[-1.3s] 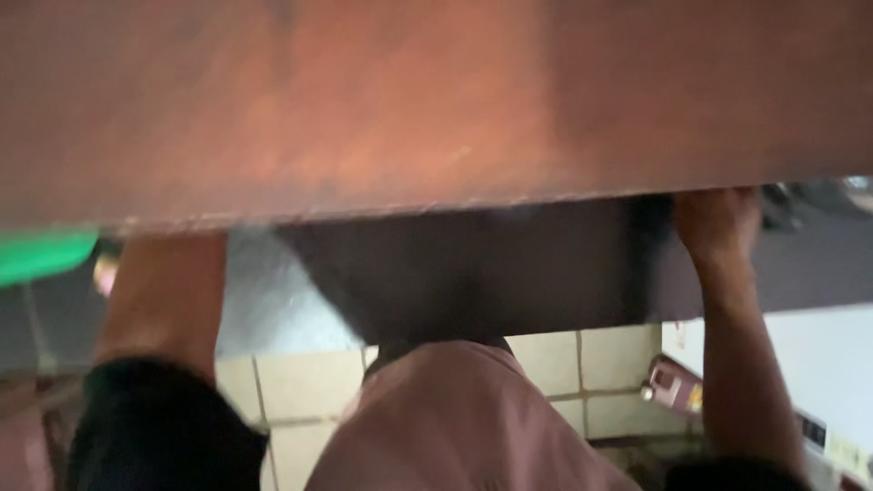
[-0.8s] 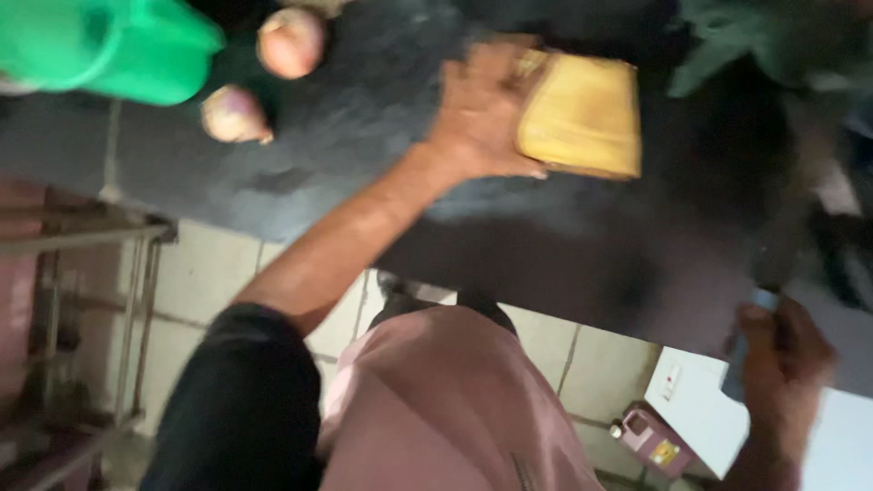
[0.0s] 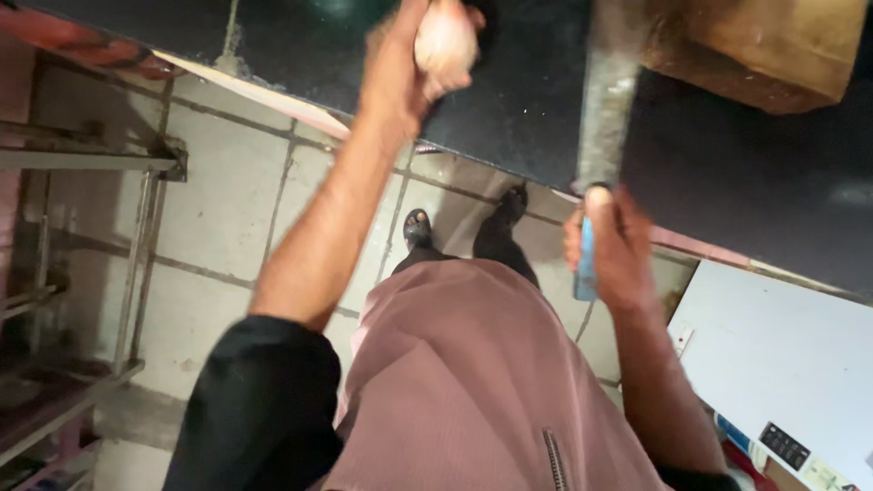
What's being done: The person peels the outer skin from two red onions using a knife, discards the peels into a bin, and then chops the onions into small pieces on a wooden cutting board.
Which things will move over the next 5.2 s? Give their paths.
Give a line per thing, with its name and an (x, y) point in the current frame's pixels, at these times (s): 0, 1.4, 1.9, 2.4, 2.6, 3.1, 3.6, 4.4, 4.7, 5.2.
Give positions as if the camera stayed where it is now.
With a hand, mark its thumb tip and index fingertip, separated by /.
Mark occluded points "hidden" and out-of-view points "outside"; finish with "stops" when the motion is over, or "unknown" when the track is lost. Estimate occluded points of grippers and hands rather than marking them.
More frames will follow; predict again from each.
knife with blue handle: (603, 136) (534, 63) (566, 36) (581, 43) (539, 81) (510, 81) (495, 107) (554, 77) (570, 41) (514, 79)
smaller red onion: (445, 44) (406, 78) (336, 84) (362, 80) (354, 81) (355, 109) (378, 84) (372, 89) (354, 70) (338, 61)
left hand: outside/(451, 15) (468, 81)/(490, 51) (382, 34)/(442, 57) (387, 24)/(449, 51) (391, 24)/(460, 53) (447, 30)/(492, 53) (414, 29)/(484, 37) (470, 101)/(452, 30) (412, 52)/(426, 22) (409, 45)/(471, 62)
right hand: (592, 189)/(578, 217) (530, 79)/(529, 125) (536, 75)/(556, 84) (565, 70)/(576, 70) (552, 103)/(534, 129) (518, 95)/(509, 145) (501, 132)/(499, 167) (558, 91)/(538, 135) (572, 74)/(566, 106) (501, 130)/(514, 132)

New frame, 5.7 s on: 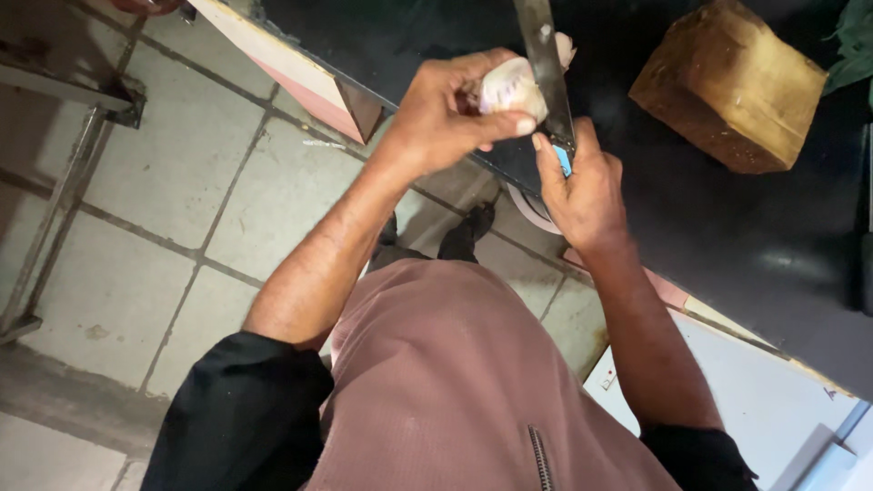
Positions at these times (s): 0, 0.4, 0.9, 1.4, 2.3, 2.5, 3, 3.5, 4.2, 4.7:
knife with blue handle: (552, 95) (611, 100) (563, 93) (583, 87) (525, 89) (557, 83) (574, 79) (555, 85) (603, 67) (512, 93)
smaller red onion: (510, 94) (510, 105) (514, 118) (512, 144) (500, 129) (502, 134) (489, 107) (513, 139) (493, 116) (493, 149)
left hand: (525, 124)/(524, 73) (516, 142)/(523, 60) (519, 150)/(514, 94) (512, 168)/(518, 114) (510, 130)/(513, 101) (508, 150)/(521, 98) (501, 114)/(495, 77) (516, 160)/(526, 104) (494, 125)/(505, 82) (496, 154)/(512, 122)
right hand: (537, 138)/(555, 141) (560, 146)/(574, 141) (545, 135)/(548, 102) (557, 116)/(558, 102) (528, 140)/(529, 115) (538, 124)/(547, 106) (533, 135)/(552, 99) (548, 128)/(545, 101) (559, 114)/(577, 82) (532, 139)/(529, 117)

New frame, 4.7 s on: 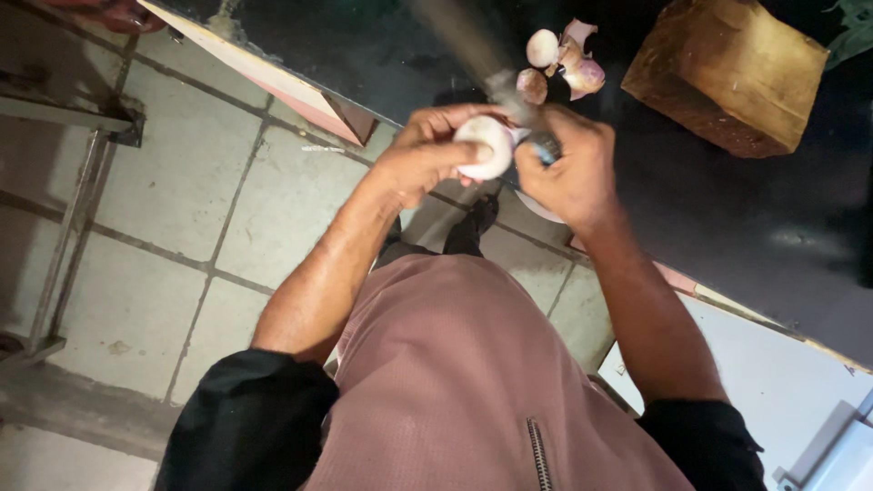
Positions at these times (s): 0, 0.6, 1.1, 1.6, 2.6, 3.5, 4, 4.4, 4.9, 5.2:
knife with blue handle: (502, 89) (581, 75) (492, 93) (610, 77) (646, 123) (572, 123) (553, 115) (599, 92) (594, 56) (595, 65)
smaller red onion: (483, 147) (474, 123) (491, 131) (471, 109) (369, 37) stops
larger red onion: hidden hidden hidden hidden hidden (522, 81) (551, 108) (533, 99) (488, 68) (490, 75)
left hand: (489, 152)/(506, 117) (499, 156)/(498, 84) (507, 162)/(511, 114) (485, 141)/(492, 76) unknown
right hand: (525, 134)/(521, 112) (538, 134)/(558, 88) (515, 151)/(524, 109) (573, 108)/(564, 101) (632, 158)/(620, 171) (574, 141)/(561, 175) (562, 133)/(544, 179) (603, 96)/(578, 147) (591, 88)/(588, 106) (583, 100)/(600, 94)

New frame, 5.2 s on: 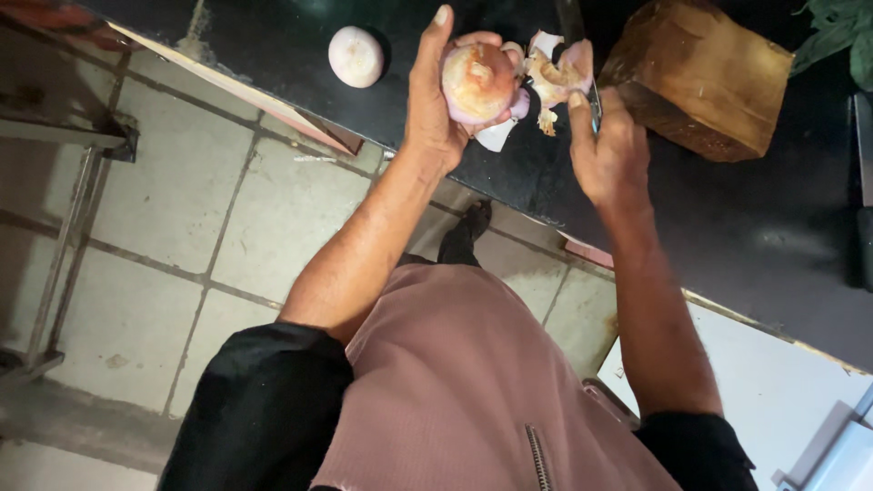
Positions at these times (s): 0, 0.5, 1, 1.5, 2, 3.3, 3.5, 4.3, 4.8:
knife with blue handle: (582, 68) (591, 80) (554, 116) (522, 101) (579, 87) (546, 92) (538, 87) (567, 86) (623, 77)
larger red onion: (479, 83) (479, 86) (499, 84) (510, 101) (515, 69) (502, 98) (493, 92) (506, 105) (515, 141)
left hand: (439, 12)/(496, 39) (443, 14)/(498, 49) (463, 3)/(523, 45) (450, 20)/(542, 57) (524, 113)/(519, 24) (512, 108)/(513, 61) (511, 116)/(509, 49) (516, 155)/(515, 67) (516, 141)/(534, 86)
right hand: (572, 103)/(588, 96) (588, 125)/(576, 119) (556, 139)/(543, 172) (518, 131)/(524, 176) (570, 116)/(549, 153) (543, 144)/(558, 140) (545, 144)/(561, 135) (549, 127)/(559, 105) (594, 86)/(607, 79)

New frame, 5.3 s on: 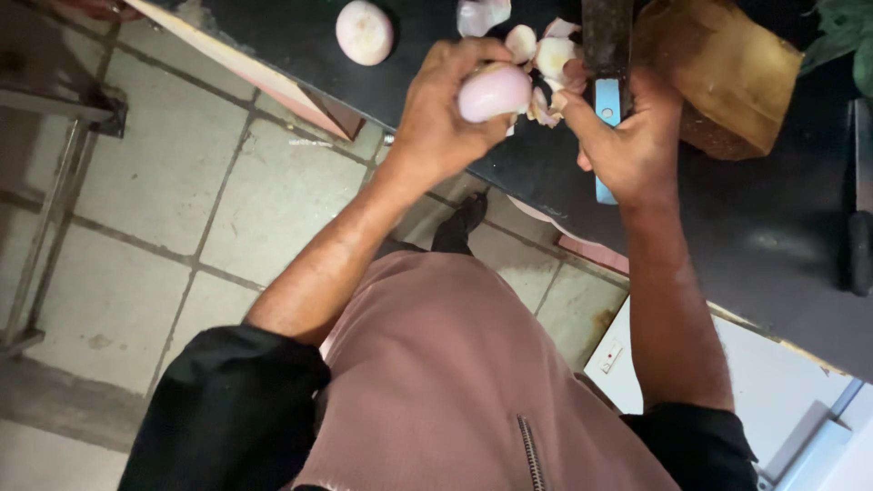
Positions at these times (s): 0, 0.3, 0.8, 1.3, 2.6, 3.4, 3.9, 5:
knife with blue handle: (606, 65) (580, 76) (593, 68) (602, 72) (480, 162) (570, 114) (553, 140) (528, 144)
larger red onion: (494, 93) (518, 102) (520, 117) (493, 97) (499, 130) (491, 134) (480, 115) (479, 159)
left hand: (504, 113)/(503, 58) (517, 119)/(521, 60) (514, 132)/(527, 77) (494, 111)/(511, 66) (508, 176)/(510, 90) (494, 175)/(490, 73) (499, 153)/(484, 65) (497, 187)/(501, 114)
right hand: (560, 98)/(576, 78) (532, 121)/(550, 82) (573, 102)/(583, 101) (555, 104)/(560, 93) (541, 191)/(555, 177) (526, 160)/(523, 140) (539, 164)/(551, 158) (567, 185)/(585, 162)

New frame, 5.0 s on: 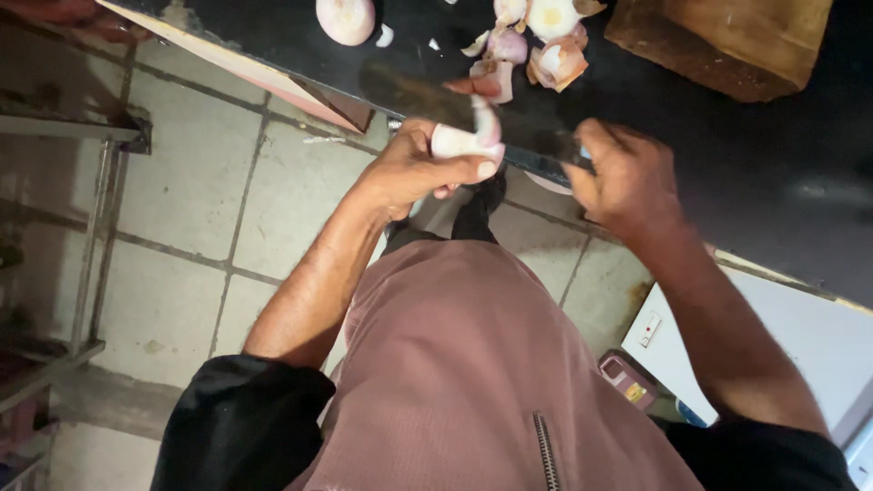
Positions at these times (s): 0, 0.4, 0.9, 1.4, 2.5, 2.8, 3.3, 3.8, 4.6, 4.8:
knife with blue handle: (511, 127) (478, 162) (562, 114) (581, 68) (811, 167) (785, 194) hidden hidden hidden hidden
larger red onion: (465, 147) (481, 137) (467, 156) (432, 27) outside outside hidden hidden hidden hidden
pile of onion peels: (532, 45) (532, 45) (532, 45) (532, 45) (532, 45) (532, 45) (398, 62) (336, 100) outside outside
left hand: (485, 175)/(485, 97) (475, 157)/(498, 110) (470, 180)/(493, 124) (432, 76)/outside (416, 49)/(447, 26) (425, 87)/(420, 31) (400, 42)/outside (376, 112)/(353, 84) (378, 470)/(376, 455) outside
right hand: (565, 167)/(582, 140) (548, 190)/(562, 166) (592, 152)/(611, 137) (577, 73)/(552, 98) (759, 216)/(796, 202) (581, 144)/(633, 78) (412, 56)/outside (390, 86)/(386, 48) (380, 421)/(382, 432) outside

